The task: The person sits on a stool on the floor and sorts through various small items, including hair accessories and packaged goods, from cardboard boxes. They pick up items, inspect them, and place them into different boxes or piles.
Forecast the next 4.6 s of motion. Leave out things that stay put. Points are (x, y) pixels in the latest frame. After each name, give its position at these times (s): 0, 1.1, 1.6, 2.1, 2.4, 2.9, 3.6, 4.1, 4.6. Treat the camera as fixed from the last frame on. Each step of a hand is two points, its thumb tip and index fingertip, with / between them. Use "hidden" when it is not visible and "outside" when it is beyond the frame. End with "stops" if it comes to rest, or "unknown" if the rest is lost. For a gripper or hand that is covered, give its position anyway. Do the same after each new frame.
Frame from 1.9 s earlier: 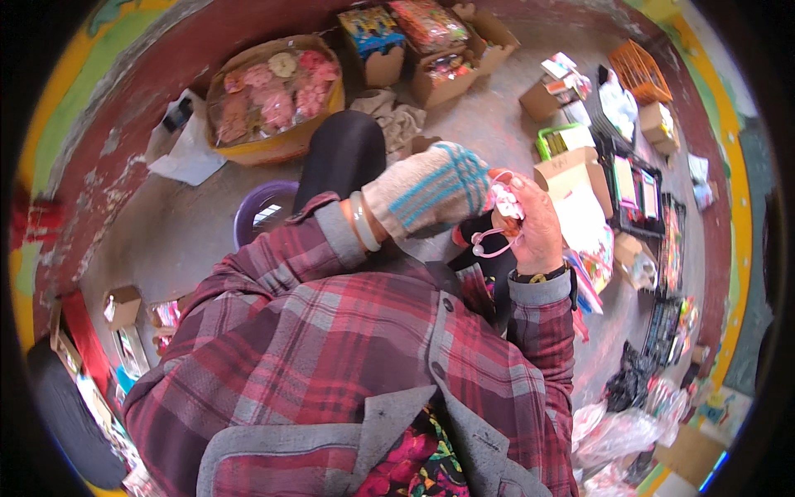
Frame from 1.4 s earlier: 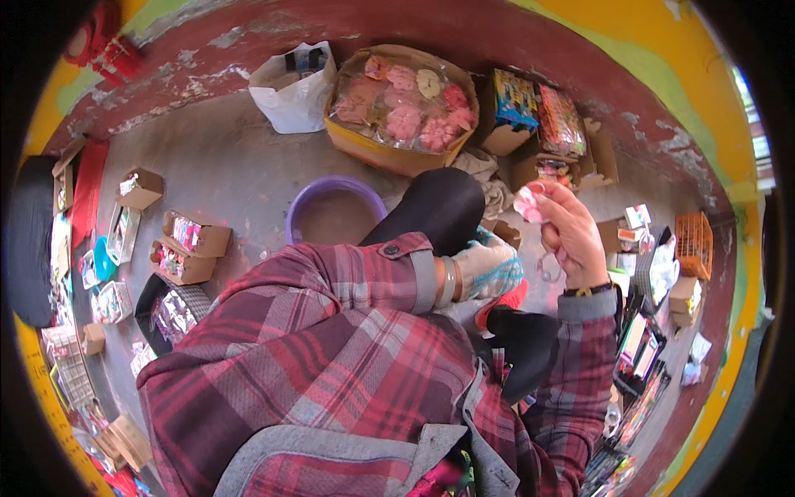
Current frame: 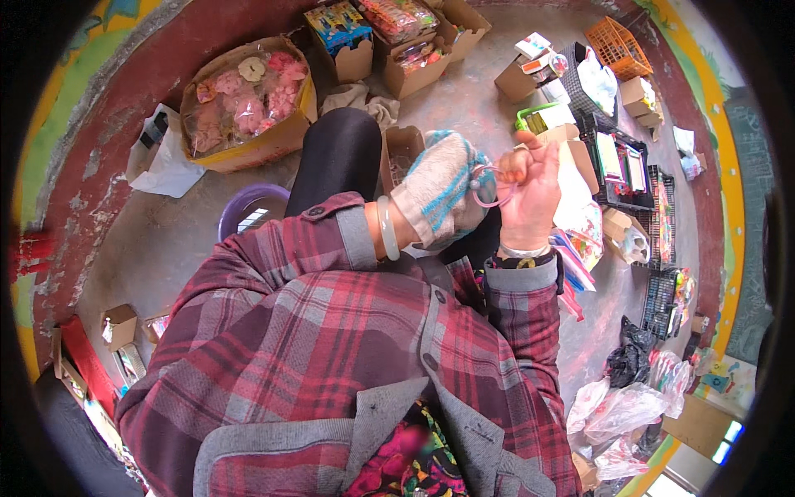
beige towel with blue stripes: (443, 189) (345, 138) (354, 147) (397, 132) (382, 91) (379, 116) (429, 170) (410, 177) (397, 175)
pink hair tie with ornament: (493, 184) (446, 168) (404, 170) hidden hidden hidden hidden hidden hidden
cream hair tie with bow: hidden hidden hidden hidden hidden hidden (536, 256) (442, 192) (425, 190)
left hand: (483, 177)/(476, 181) (345, 99)/(351, 112) (366, 114)/(373, 127) (395, 142)/(408, 108) (316, 47)/(341, 15) (360, 84)/(371, 69) (455, 169)/(465, 149) (446, 180)/(452, 165) (433, 178)/(431, 162)
right hand: (560, 144)/(520, 133) (458, 148)/(456, 152) (468, 151)/(460, 146) (553, 293)/(547, 288) (504, 296)/(504, 293) (482, 274)/(485, 276) (551, 259)/(547, 244) (453, 184)/(438, 180) (445, 190)/(435, 188)

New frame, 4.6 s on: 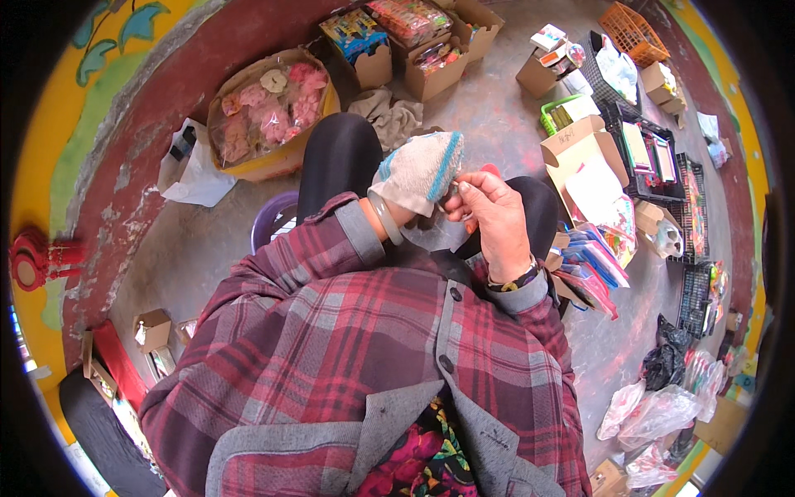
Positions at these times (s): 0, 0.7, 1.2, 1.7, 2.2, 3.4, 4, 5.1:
beige towel with blue stripes: (419, 173) (419, 170) (350, 133) (370, 141) (413, 157) (421, 165) stops
cream hair tie with bow: (452, 189) (451, 187) (456, 159) (432, 175) (432, 175) (432, 175) (432, 175) hidden
pale pink hair tie: hidden hidden hidden hidden hidden (541, 292) (515, 305) (551, 282)
left hand: (455, 174)/(451, 158) (456, 163)/(453, 158) (346, 100)/(365, 109) (407, 142)/(409, 133) (438, 167)/(444, 144) (455, 193)/(471, 169) (450, 187)/(467, 168) (449, 190)/(463, 162)
right hand: (465, 184)/(455, 183) (455, 176)/(449, 177) (464, 146)/(462, 146) (565, 186)/(556, 177) (529, 293)/(530, 290) (547, 293)/(544, 293) (520, 306)/(518, 301) (551, 282)/(550, 278)

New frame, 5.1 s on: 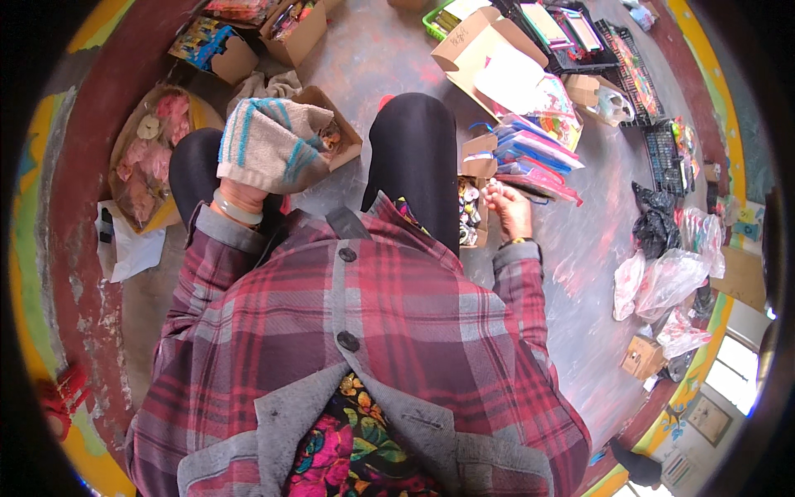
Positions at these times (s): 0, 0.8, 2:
beige towel with blue stripes: (273, 144) (298, 137) (268, 138)
pale pink hair tie: (492, 190) hidden (364, 111)
left hand: (317, 151)/(320, 115) (327, 108)/(338, 107) (251, 109)/(263, 93)
right hand: (492, 190)/(489, 187) (334, 95)/(323, 114) (398, 80)/(389, 103)

